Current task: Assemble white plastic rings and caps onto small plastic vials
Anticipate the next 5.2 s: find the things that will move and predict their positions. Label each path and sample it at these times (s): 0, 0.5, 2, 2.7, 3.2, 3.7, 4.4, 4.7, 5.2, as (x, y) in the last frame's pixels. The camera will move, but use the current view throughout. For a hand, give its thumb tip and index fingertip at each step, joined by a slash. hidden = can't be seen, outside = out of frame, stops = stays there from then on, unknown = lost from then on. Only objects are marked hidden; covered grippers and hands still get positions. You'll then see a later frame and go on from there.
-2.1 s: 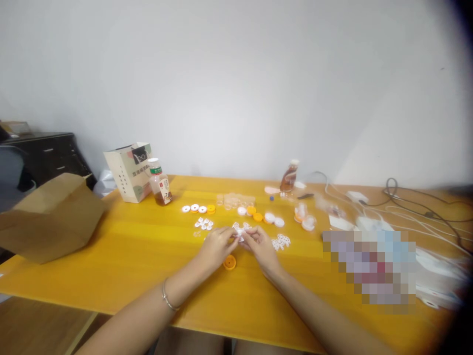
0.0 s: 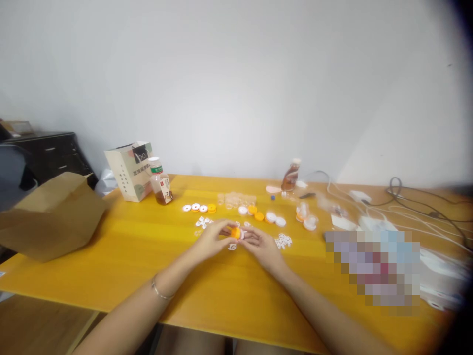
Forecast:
orange plastic cap: (236, 233) (237, 235) (235, 240) (240, 264) stops
white round plastic cap: (242, 234) (241, 236) (240, 241) (241, 269) stops
small white plastic ring: (232, 247) (232, 247) hidden hidden (233, 247) (234, 243) (234, 230) (237, 231) (240, 233)
small white plastic insert: hidden hidden hidden hidden (260, 235) (256, 227) (247, 229) (243, 232) (243, 233)
left hand: (238, 241)/(238, 228) (237, 241)/(240, 229) (238, 247)/(244, 236) (243, 259)/(246, 245) (235, 246)/(240, 245) (235, 243)/(236, 245) (233, 233)/(240, 228) (234, 233)/(239, 233) (238, 235)/(244, 237)
right hand: (240, 240)/(239, 230) (240, 241)/(238, 235) (241, 245)/(238, 236) (265, 233)/(268, 230) (262, 236)/(264, 237) (255, 228)/(260, 230) (244, 233)/(246, 233) stops

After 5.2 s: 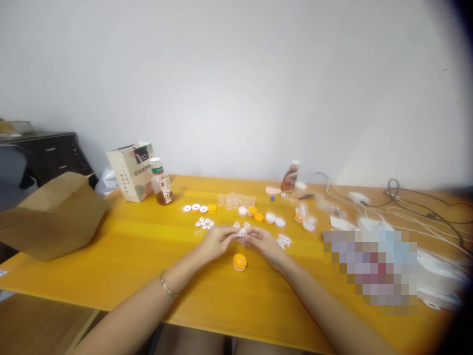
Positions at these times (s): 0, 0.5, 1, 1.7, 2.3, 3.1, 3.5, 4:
right hand: (244, 236)/(243, 235) (243, 234)/(241, 234) (243, 235)/(237, 235) (243, 234)/(237, 233) (242, 236)/(236, 235) (240, 238)/(238, 242) (244, 232)/(241, 236) (248, 230)/(247, 224)

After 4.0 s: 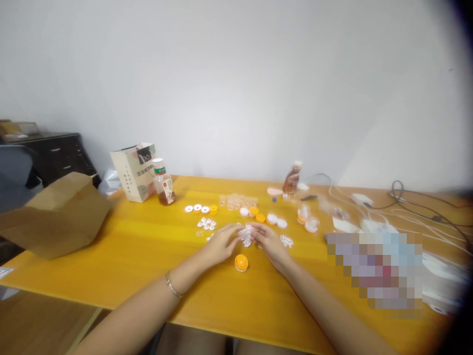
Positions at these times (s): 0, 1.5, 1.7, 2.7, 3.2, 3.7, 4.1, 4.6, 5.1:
small white plastic ring: hidden (255, 273) (255, 268) (237, 229) (238, 230) stops
small white plastic insert: (249, 228) (249, 228) (249, 228) (247, 229) (242, 239) (245, 232) stops
left hand: (240, 238)/(247, 228) (256, 274)/(258, 273) (254, 267)/(255, 267) (239, 232)/(237, 227) (238, 229)/(234, 234) (238, 230)/(235, 228) (239, 232)/(239, 228) (240, 233)/(240, 231) (241, 233)/(242, 231)
right hand: (250, 230)/(249, 225) (250, 229)/(251, 226) (250, 229)/(250, 226) (249, 231)/(249, 229) (243, 240)/(244, 241) (247, 233)/(249, 234) (246, 235)/(246, 235) stops

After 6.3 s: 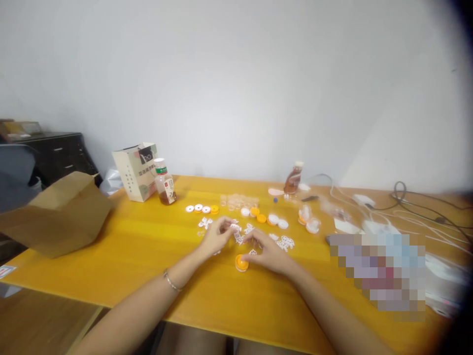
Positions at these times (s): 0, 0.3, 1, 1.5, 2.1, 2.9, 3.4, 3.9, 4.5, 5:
orange plastic cap: (242, 262) (241, 254) (244, 252) (243, 253) (244, 253) (244, 238) (247, 237) stops
white round plastic cap: (242, 270) (241, 260) hidden hidden hidden hidden hidden hidden hidden hidden
small white plastic ring: (235, 227) (240, 235) (243, 244) (243, 247) (243, 246) (241, 236) (244, 234) (245, 234) (244, 234) hidden
small white plastic insert: (237, 228) (241, 237) (243, 245) (243, 248) (243, 247) (241, 236) (244, 234) (245, 234) (244, 234) hidden
clear plastic vial: hidden hidden hidden hidden hidden hidden hidden (235, 204) (240, 224) (243, 232)
left hand: (237, 229)/(236, 225) (241, 235)/(245, 232) (244, 248)/(248, 247) (244, 249)/(247, 250) (243, 251)/(245, 251) (235, 220)/(237, 211) (233, 211)/(238, 206) (235, 209)/(237, 208) (237, 221)/(238, 212) (245, 232)/(245, 223)
right hand: (244, 256)/(244, 244) (242, 264)/(240, 252) (242, 259)/(242, 250) (243, 259)/(242, 249) (241, 258)/(243, 252) (243, 242)/(241, 235) (246, 241)/(245, 233) (246, 240)/(245, 232) (245, 241)/(243, 232) (244, 241)/(242, 234)

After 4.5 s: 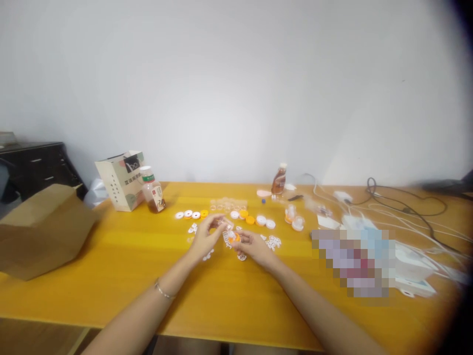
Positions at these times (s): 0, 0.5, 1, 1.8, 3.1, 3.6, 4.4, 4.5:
left hand: (225, 224)/(225, 215) (232, 235)/(232, 226) (232, 235)/(232, 227) (231, 236)/(232, 230) (232, 234)/(230, 232) (232, 234)/(228, 230) stops
right hand: (232, 243)/(231, 235) (232, 243)/(230, 237) (231, 243)/(228, 235) (230, 245)/(227, 244) (229, 241)/(228, 240) (233, 242)/(229, 244) (230, 243)/(226, 238) (230, 243)/(226, 239)

